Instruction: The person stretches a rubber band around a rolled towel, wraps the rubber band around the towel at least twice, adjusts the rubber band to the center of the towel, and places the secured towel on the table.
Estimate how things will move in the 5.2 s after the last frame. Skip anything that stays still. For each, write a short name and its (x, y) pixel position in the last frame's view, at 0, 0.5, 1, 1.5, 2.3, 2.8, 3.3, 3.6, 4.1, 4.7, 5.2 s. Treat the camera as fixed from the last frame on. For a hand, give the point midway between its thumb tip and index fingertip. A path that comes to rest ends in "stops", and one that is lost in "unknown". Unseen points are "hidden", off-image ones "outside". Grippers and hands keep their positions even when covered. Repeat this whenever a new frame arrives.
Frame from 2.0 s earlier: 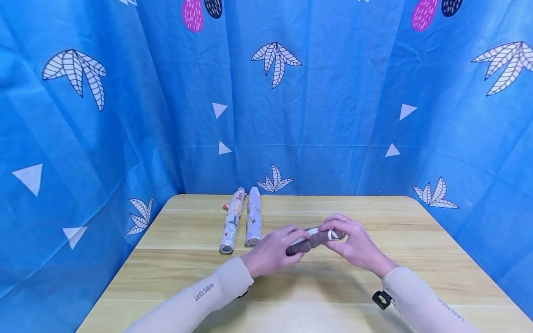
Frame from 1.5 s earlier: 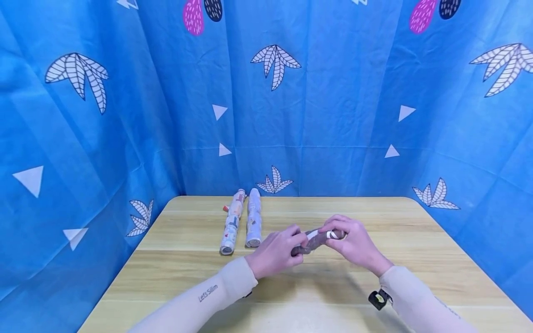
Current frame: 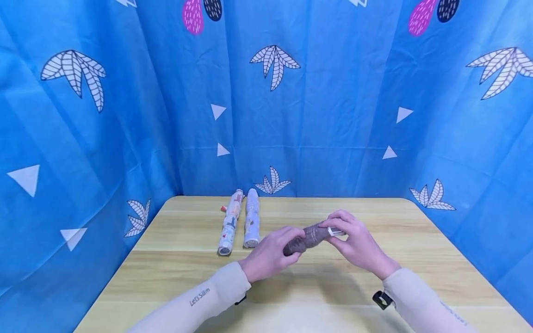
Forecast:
rolled brown towel with white trim: (305, 240) (306, 239) (301, 242) (298, 249) (302, 244) (306, 245) (302, 244) (299, 243) (299, 245) (307, 243) (304, 244)
left hand: (301, 247) (295, 253) (292, 248) (293, 244) (299, 249) (296, 260) (294, 253) (292, 245) (300, 252) (299, 258) (292, 259)

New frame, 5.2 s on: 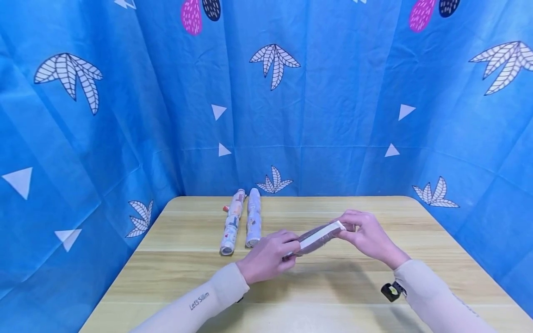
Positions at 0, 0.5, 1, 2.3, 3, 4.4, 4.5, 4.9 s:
rolled brown towel with white trim: (306, 243) (305, 246) (304, 251) (310, 242) (305, 244) (285, 225) stops
left hand: (294, 258) (297, 252) (298, 247) (298, 261) (303, 244) (279, 213) (276, 212) (273, 212)
right hand: (331, 231) (330, 223) (326, 224) (329, 227) (328, 210) (329, 215) (329, 216) (326, 220)

